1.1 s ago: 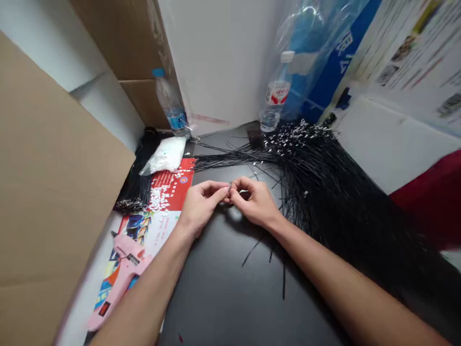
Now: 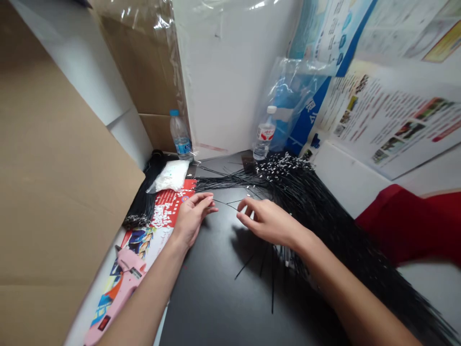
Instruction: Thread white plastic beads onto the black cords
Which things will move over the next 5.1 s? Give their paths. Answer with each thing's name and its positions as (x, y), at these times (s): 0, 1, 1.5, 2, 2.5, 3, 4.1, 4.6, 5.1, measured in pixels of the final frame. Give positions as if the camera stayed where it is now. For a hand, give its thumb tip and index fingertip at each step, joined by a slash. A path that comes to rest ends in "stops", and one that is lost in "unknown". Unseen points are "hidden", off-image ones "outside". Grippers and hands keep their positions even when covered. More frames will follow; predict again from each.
thin black cord: hidden hidden (235, 143) (260, 132) (227, 205) (229, 206) (229, 210) stops
small white plastic bead: hidden hidden hidden hidden (221, 204) (222, 206) (228, 212) stops
left hand: (215, 197)/(212, 196) (176, 202)/(176, 193) (179, 199)/(182, 201) (182, 200)/(187, 201) (223, 203)/(223, 202) (228, 205)/(225, 206) (231, 211)/(227, 209) (230, 209)/(226, 208) (232, 213)/(230, 211)
right hand: (236, 218)/(236, 217) (198, 185)/(200, 188) (231, 125)/(226, 117) (253, 148)/(247, 153) (230, 207)/(227, 211) (231, 209)/(229, 213) (230, 214)/(226, 213) (230, 211)/(228, 213) (230, 213)/(229, 217)

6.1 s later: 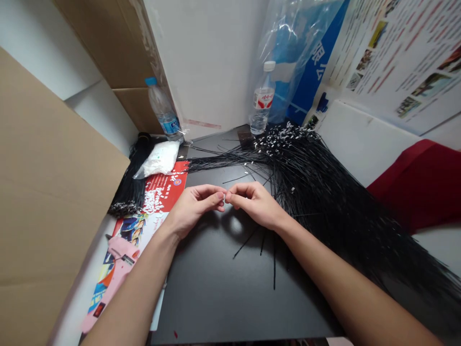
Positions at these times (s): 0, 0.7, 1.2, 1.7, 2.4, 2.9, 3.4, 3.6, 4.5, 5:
right hand: (224, 197)/(227, 207) (227, 201)/(232, 208) (225, 194)/(233, 201) (223, 192)/(226, 196) (225, 194)/(227, 206) (224, 192)/(224, 201) (228, 191)/(227, 195) (228, 192)/(227, 197) (228, 192)/(227, 193) (230, 195)/(232, 199)

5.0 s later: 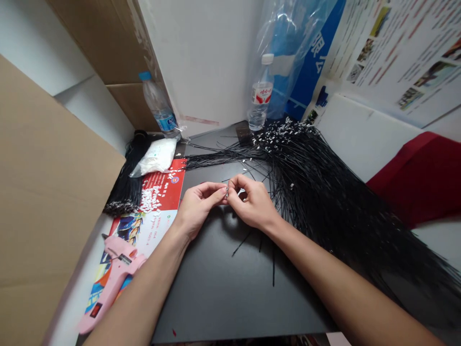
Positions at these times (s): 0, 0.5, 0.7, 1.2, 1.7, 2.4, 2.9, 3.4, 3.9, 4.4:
thin black cord: (228, 189) (225, 190) (226, 188) (220, 184) (305, 135) hidden hidden hidden hidden hidden
thin black cord: hidden hidden hidden hidden hidden hidden hidden hidden (184, 163) (191, 115)
left hand: (230, 189)/(228, 188) (230, 189)/(225, 189) (229, 187)/(224, 187) (213, 177)/(208, 178) (200, 181)/(206, 178) (146, 190)/(154, 186) (164, 183)/(171, 180) (165, 182)/(170, 184) (170, 176)/(176, 174) (188, 172)/(192, 168)
right hand: (228, 191)/(230, 196) (226, 190)/(226, 194) (227, 189)/(226, 192) (227, 197)/(226, 195) (302, 137)/(310, 143) (187, 163)/(187, 163) (187, 161)/(189, 165) (187, 163)/(186, 165) (183, 167)/(187, 171) (191, 103)/(189, 104)

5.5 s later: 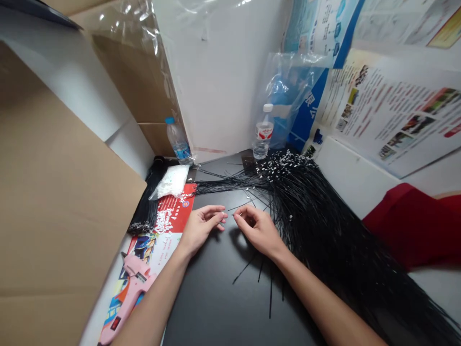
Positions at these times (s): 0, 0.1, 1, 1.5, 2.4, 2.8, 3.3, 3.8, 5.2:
thin black cord: (233, 213) (231, 215) (231, 223) (230, 224) (232, 224) (232, 225) (232, 225) (232, 223) hidden
small white plastic bead: (225, 214) (227, 216) (229, 223) (228, 224) (231, 225) (231, 225) (231, 225) (231, 223) hidden
left hand: (229, 214)/(225, 209) (230, 215)/(225, 210) (230, 222)/(230, 220) (231, 222)/(230, 221) (233, 224)/(232, 221) (234, 224)/(231, 223) (234, 223)/(232, 222) (235, 221)/(231, 219) (210, 218)/(214, 217)
right hand: (233, 216)/(233, 219) (232, 218)/(232, 221) (232, 224)/(232, 227) (231, 226)/(232, 228) (235, 227)/(233, 229) stops

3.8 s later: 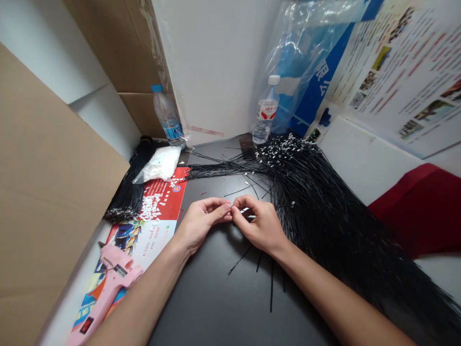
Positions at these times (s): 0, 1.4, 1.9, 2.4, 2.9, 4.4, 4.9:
thin black cord: hidden hidden (187, 168) (181, 148) (252, 131) (226, 199) (223, 201)
small white plastic bead: hidden hidden hidden hidden (211, 196) (218, 200) (220, 201)
left hand: (235, 205)/(230, 204) (204, 203)/(209, 202) (149, 199)/(159, 193) (160, 197)/(163, 200) (215, 194)/(214, 192) (223, 198)/(218, 196) (226, 199)/(221, 198)

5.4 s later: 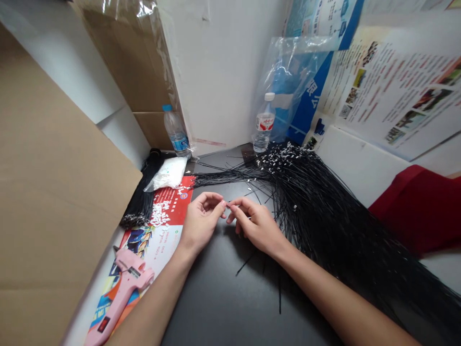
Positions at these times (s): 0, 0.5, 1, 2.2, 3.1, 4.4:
thin black cord: (228, 204) (232, 202) (234, 200) (235, 208) stops
small white plastic bead: (225, 204) (230, 202) (228, 201) (233, 211) stops
left hand: (231, 202)/(222, 200) (234, 202)/(229, 198) (233, 199)/(226, 198) (238, 211)/(233, 206) (237, 211)/(235, 208) (239, 213)/(238, 212)
right hand: (229, 207)/(225, 210) (234, 203)/(229, 205) (236, 202)/(234, 203) (233, 209)/(233, 213) (231, 214)/(234, 218) (231, 214)/(234, 222)

